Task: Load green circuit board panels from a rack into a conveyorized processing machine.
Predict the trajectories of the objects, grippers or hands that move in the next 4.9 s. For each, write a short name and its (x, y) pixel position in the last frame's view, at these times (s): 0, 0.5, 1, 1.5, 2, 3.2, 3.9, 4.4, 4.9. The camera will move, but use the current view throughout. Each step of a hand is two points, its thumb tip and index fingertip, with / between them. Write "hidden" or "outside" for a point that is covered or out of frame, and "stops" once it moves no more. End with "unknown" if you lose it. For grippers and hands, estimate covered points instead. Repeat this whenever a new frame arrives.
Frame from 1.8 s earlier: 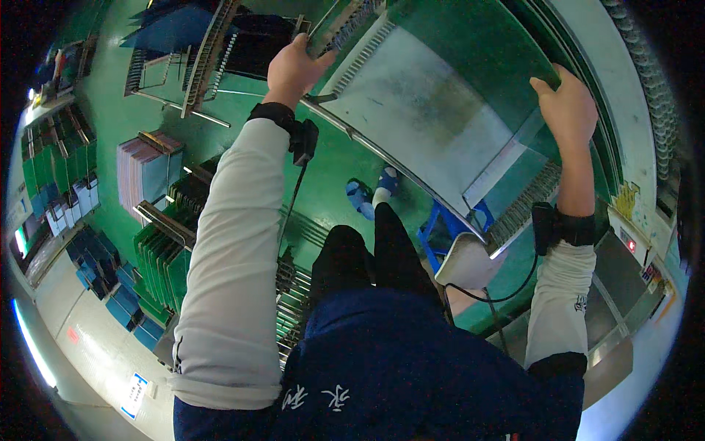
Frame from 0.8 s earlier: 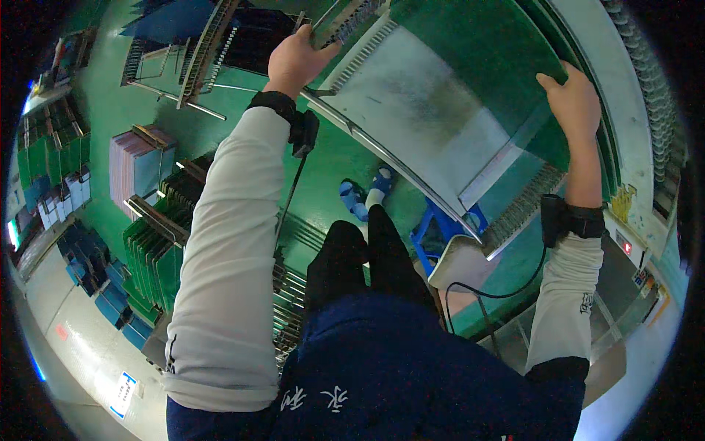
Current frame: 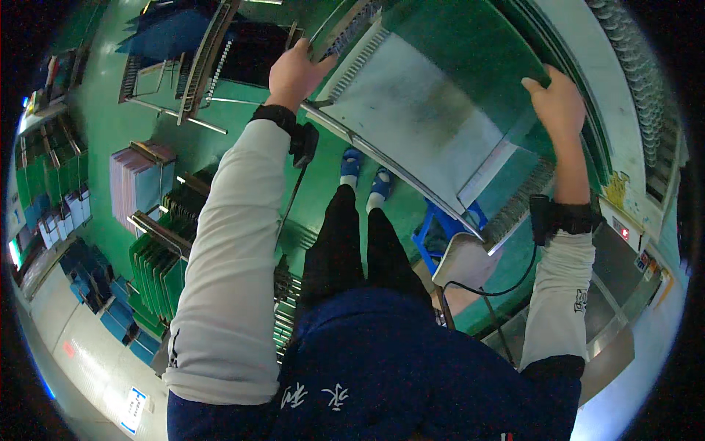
green circuit board panel: (463, 79) (465, 45) hidden hidden hidden hidden hidden hidden hidden
green circuit board panel: hidden hidden (486, 56) (486, 56) (486, 56) (486, 56) (486, 56) (481, 57) (520, 13)
left hand: (334, 60)/(309, 51) (336, 63)/(314, 58) (336, 67)/(312, 58) (332, 71)/(307, 64) (335, 71)/(309, 65) (334, 73)/(311, 62) (345, 69)/(325, 60) stops

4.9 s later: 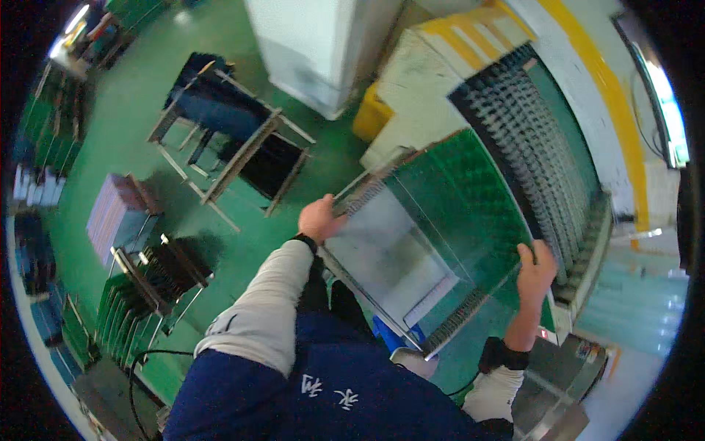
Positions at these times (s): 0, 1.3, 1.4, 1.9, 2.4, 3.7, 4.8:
green circuit board panel: (468, 209) (553, 168) (560, 165) (538, 181) stops
left hand: (344, 218)/(330, 204) (331, 219)/(317, 206) (330, 220)/(317, 205) (327, 221)/(314, 204) (334, 218)/(319, 204) (342, 221)/(326, 210) (341, 219)/(324, 207)
right hand: (524, 247)/(532, 251) (525, 247)/(508, 243) (528, 242)/(512, 238) (533, 239)/(512, 234) (486, 254)/(490, 242) (473, 252)/(484, 244) (473, 253)/(484, 246)

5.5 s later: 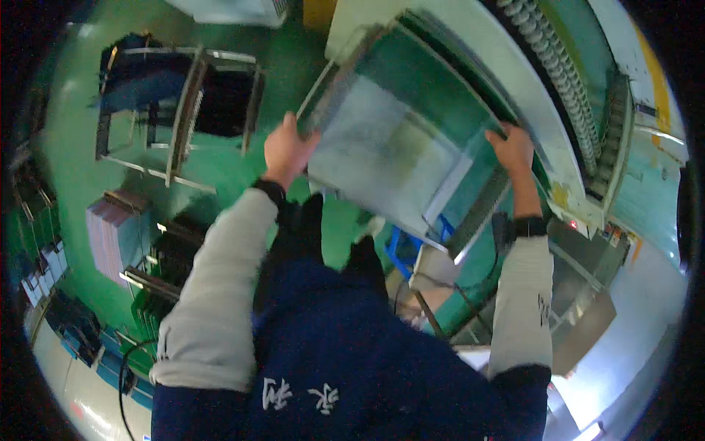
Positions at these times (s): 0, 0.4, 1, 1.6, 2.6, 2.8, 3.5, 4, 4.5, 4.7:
right hand: (489, 140)/(503, 128) (482, 137)/(496, 127) (488, 139)/(501, 129) (485, 135)/(499, 125) (488, 131)/(502, 123) (488, 129)/(502, 122) (488, 131)/(503, 122) (488, 129)/(503, 121) stops

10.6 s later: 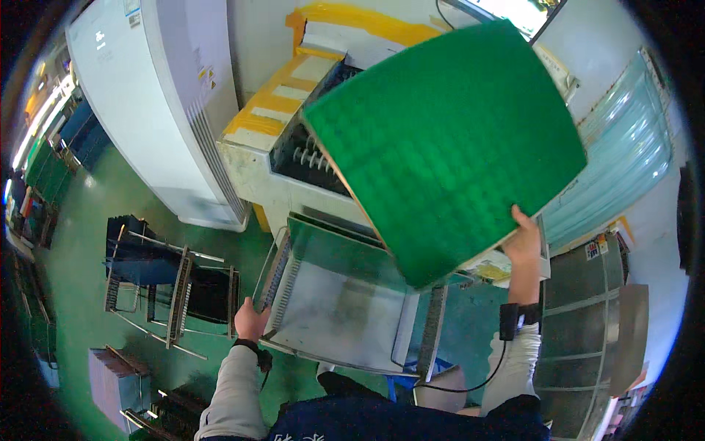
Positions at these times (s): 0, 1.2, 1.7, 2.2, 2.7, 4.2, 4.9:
green circuit board panel: (446, 149) (400, 123) (399, 124) (434, 118) stops
right hand: (514, 205)/(507, 192) (416, 158)/(417, 155) (416, 170)/(421, 153) (411, 179)/(412, 163) (386, 238)/(380, 220) (390, 253)/(387, 237) (385, 256)/(391, 247)

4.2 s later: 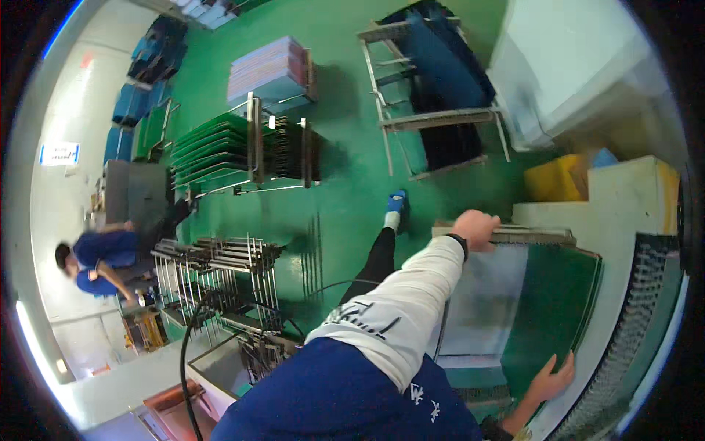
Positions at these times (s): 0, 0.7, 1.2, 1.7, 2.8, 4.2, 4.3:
left hand: (490, 245)/(488, 226) (484, 243)/(481, 222) (479, 237)/(480, 214) (480, 229)/(483, 205) (476, 209)/(485, 195) (462, 167)/(476, 180) (461, 167)/(476, 180)
right hand: (559, 355)/(572, 349) (551, 345)/(557, 345) (553, 339)/(557, 343) (549, 337)/(550, 338) (547, 326)/(551, 325) (553, 305)/(558, 306) (553, 304)/(558, 305)

